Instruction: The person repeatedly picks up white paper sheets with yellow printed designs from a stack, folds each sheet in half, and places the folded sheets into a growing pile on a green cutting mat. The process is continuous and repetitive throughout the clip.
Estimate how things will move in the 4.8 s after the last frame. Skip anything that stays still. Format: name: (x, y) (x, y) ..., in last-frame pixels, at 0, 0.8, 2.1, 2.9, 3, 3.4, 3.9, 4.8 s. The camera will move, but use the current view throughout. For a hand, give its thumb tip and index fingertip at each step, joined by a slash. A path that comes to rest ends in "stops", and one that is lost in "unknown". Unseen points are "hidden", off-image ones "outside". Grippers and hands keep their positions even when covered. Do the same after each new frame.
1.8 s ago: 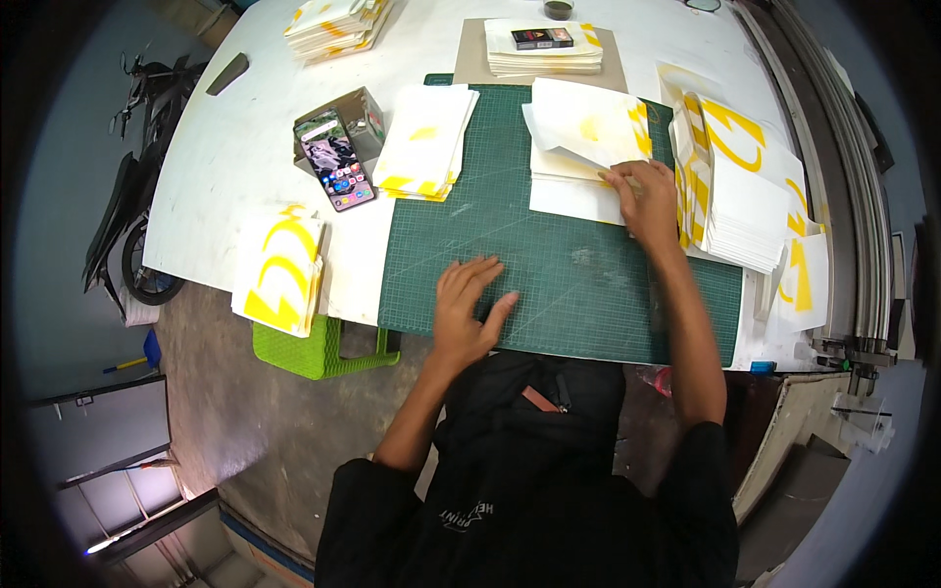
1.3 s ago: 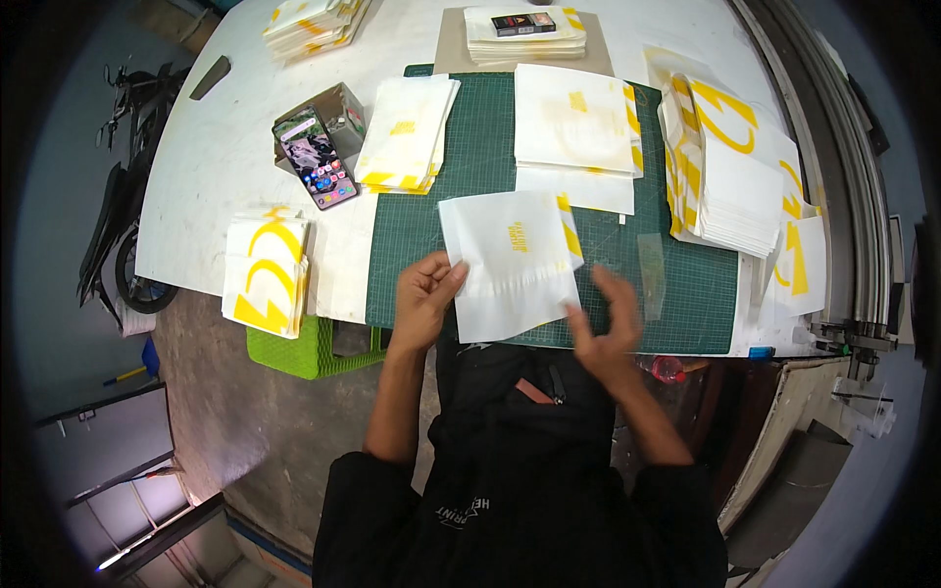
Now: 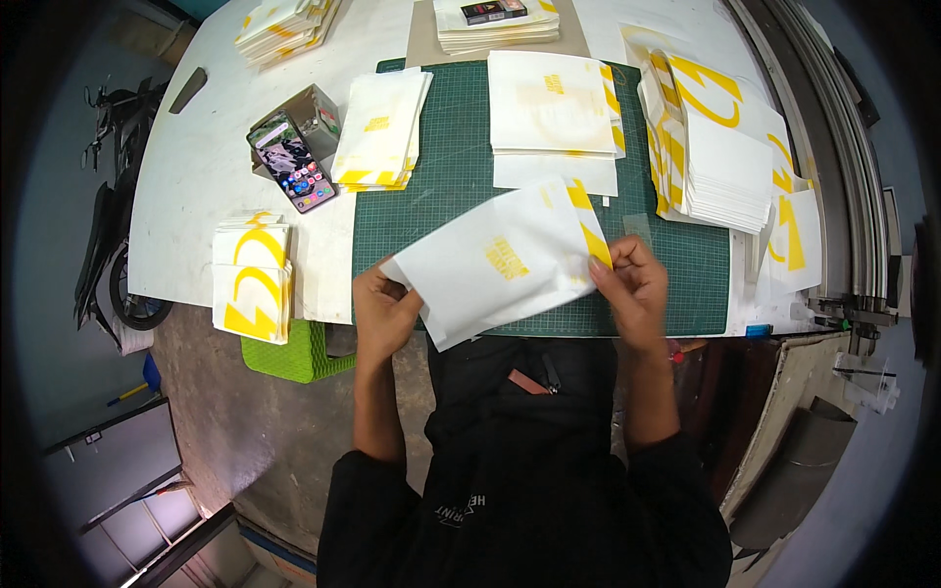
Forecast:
white paper bag with yellow print: (497, 262) (520, 267) (541, 252) (519, 282) (509, 284) (506, 282) (527, 302) (516, 300)
left hand: (432, 279)/(429, 257) (431, 258)/(408, 227) (475, 295)/(479, 278) (474, 310)/(479, 307) (457, 309)/(461, 305) (450, 321)/(451, 322) (466, 335)/(485, 317) (450, 280)/(457, 283)
right hand: (590, 265)/(596, 258) (598, 254)/(591, 216) (583, 296)/(586, 280) (551, 305)/(540, 301) (605, 292)/(601, 284) (577, 311)/(582, 295) (587, 318)/(583, 313) (569, 320)/(568, 285)

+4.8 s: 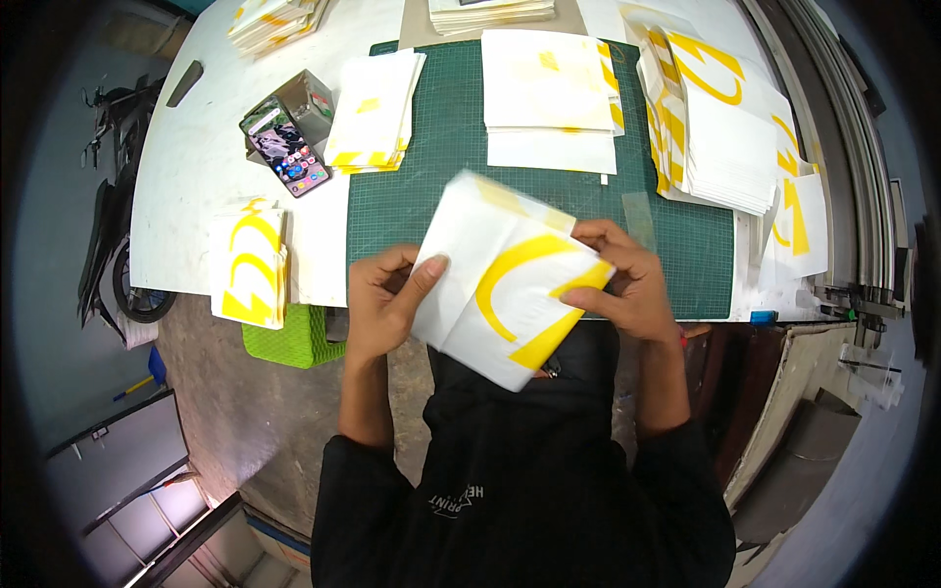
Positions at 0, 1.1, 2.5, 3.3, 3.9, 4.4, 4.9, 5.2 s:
white paper bag with yellow print: (507, 279) (493, 247) (510, 237) (515, 231) (504, 245) (503, 250) stops
left hand: (439, 260)/(447, 262) (435, 245)/(434, 247) (450, 247)/(440, 181) (492, 275)/(494, 236) (468, 299)/(475, 278) (468, 310)/(473, 283) (468, 310)/(473, 282) (484, 331)/(474, 284)
right hand: (564, 300)/(563, 264) (563, 257)/(581, 224) (568, 258)/(569, 177) (549, 278)/(547, 239) (539, 311)/(534, 294) (534, 320)/(533, 301) (533, 323)/(534, 303) (556, 326)/(556, 309)

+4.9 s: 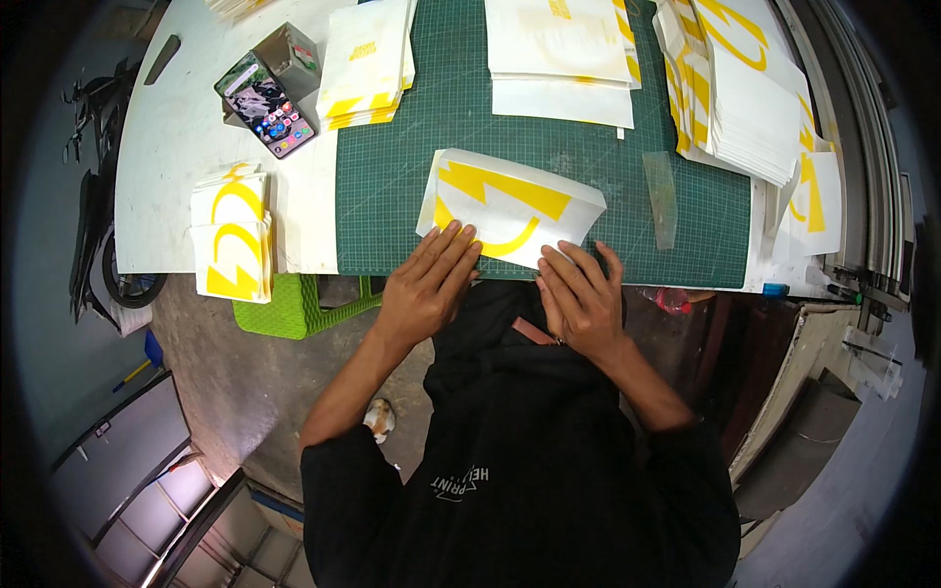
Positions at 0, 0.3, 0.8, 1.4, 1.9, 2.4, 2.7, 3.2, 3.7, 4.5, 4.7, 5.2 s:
left hand: (471, 274)/(478, 243) (489, 296)/(478, 245) (532, 305)/(515, 239) (541, 304)/(507, 230) stops
right hand: (542, 287)/(544, 266) (567, 291)/(567, 273) (561, 289)/(568, 270) (570, 293)/(572, 273) (487, 193)/(482, 145) (479, 189)/(478, 163) (501, 188)/(507, 165) (531, 216)/(521, 182) (535, 182)/(541, 174) (486, 164)/(492, 163) (485, 162)/(489, 159) (491, 166)/(493, 162)

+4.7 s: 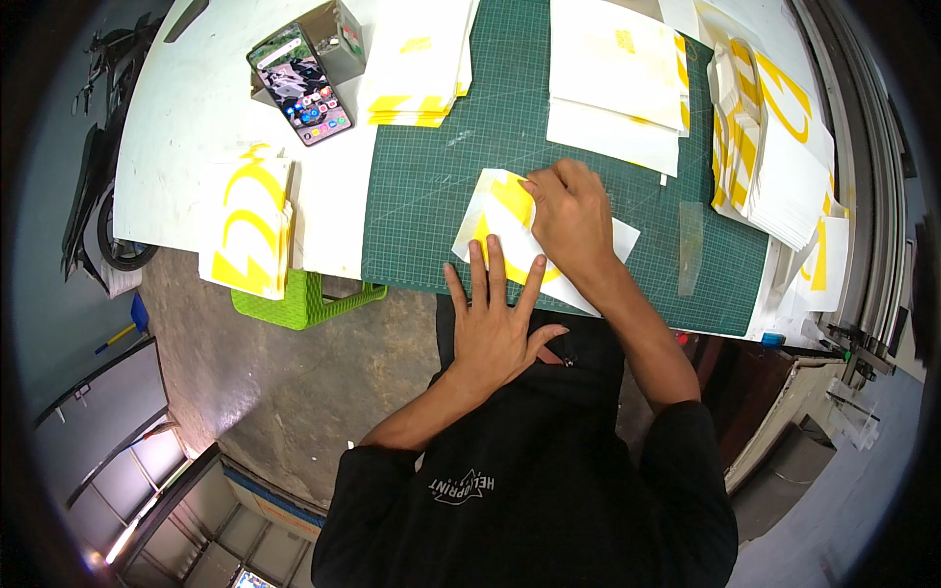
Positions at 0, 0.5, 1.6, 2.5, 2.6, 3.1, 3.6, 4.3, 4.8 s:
white paper bag with yellow print: (538, 241) (539, 242) (538, 241) (551, 241) (547, 241) (549, 237) (546, 219) (547, 216) (554, 243)
clear plastic creasing strip: (690, 247) (690, 247) (690, 247) (690, 247) (690, 247) (687, 236) (576, 249) (550, 199) (712, 210)
left hand: (562, 328)/(540, 259) (556, 324)/(541, 259) (495, 241)/(506, 183) (489, 240)/(501, 183) (487, 240)/(499, 182) (493, 243)/(494, 181) (500, 259)/(488, 190) (510, 272)/(470, 177) (515, 322)/(529, 259)
right hand: (528, 184)/(532, 182) (533, 189)/(536, 186) (525, 180)/(539, 177) (468, 266)/(506, 198) (493, 270)/(539, 202) (673, 236)/(702, 236) (557, 265)/(567, 234) (536, 207)/(539, 172) (678, 222)/(705, 206)

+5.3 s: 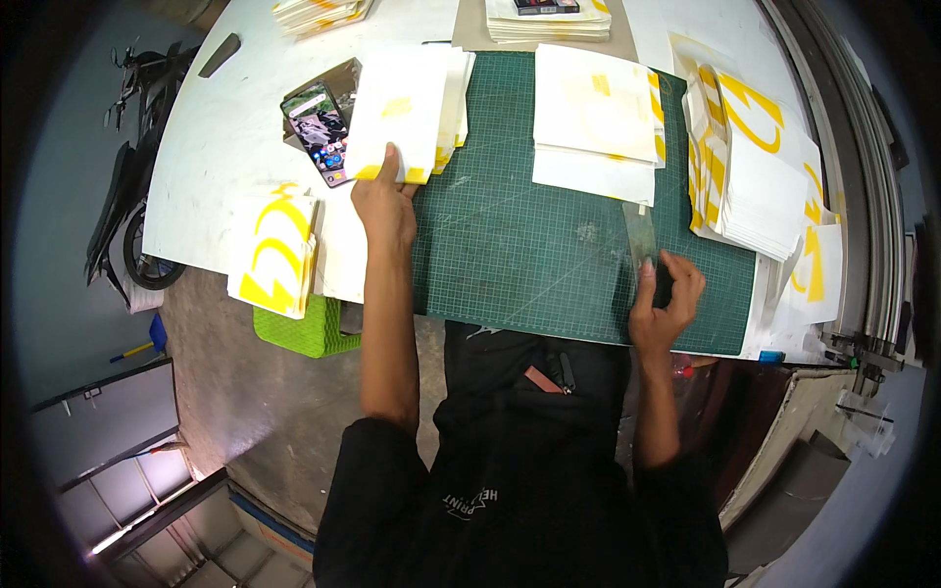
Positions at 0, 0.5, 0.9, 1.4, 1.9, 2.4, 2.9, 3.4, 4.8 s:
white paper bag with yellow print: (398, 113) (423, 108) stops
white paper bag with yellow print: (597, 101) (597, 101) (588, 109) (508, 251) (526, 278) (540, 270) (565, 265) (565, 271) (554, 252)
left hand: (391, 147)/(397, 147) (444, 238)/(430, 225) (455, 242)/(446, 229) (453, 257)/(465, 245) (470, 298)/(474, 264) (480, 300)/(488, 280) (469, 256)/(454, 234) (509, 281)/(492, 240) (496, 288)/(497, 269)
right hand: (649, 268)/(663, 253) (613, 162)/(614, 136) (608, 184)/(595, 173) (609, 259)/(629, 226) (602, 267)/(601, 245) (612, 267)/(615, 260) (636, 275)/(635, 260) (625, 263)/(623, 242) (610, 290)/(610, 280)

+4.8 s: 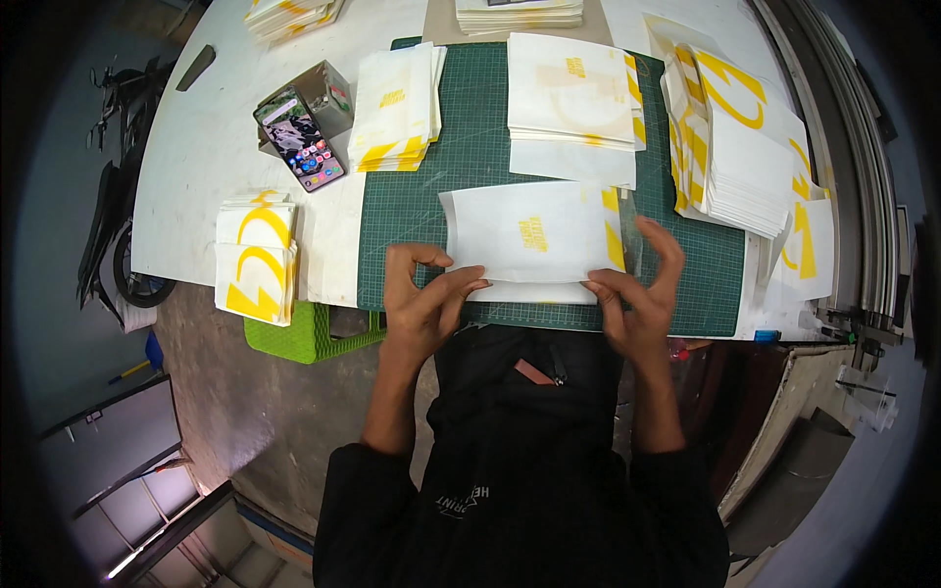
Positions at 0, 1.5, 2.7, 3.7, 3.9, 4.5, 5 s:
white paper bag with yellow print: (532, 241) (533, 285) (553, 288) (527, 282) (531, 297) (527, 291) (511, 266)
left hand: (477, 282)/(476, 262) (512, 309)/(514, 297) (492, 309)/(487, 293) (469, 313)/(472, 307) (489, 318)/(492, 310) (485, 290)/(484, 284) (456, 249)/(460, 255)
right hand: (594, 276)/(594, 266) (567, 310)/(573, 305) (618, 314)/(621, 305) (611, 311)/(607, 296) (586, 318)/(582, 309) (571, 345)/(581, 298) (553, 302)/(571, 224)

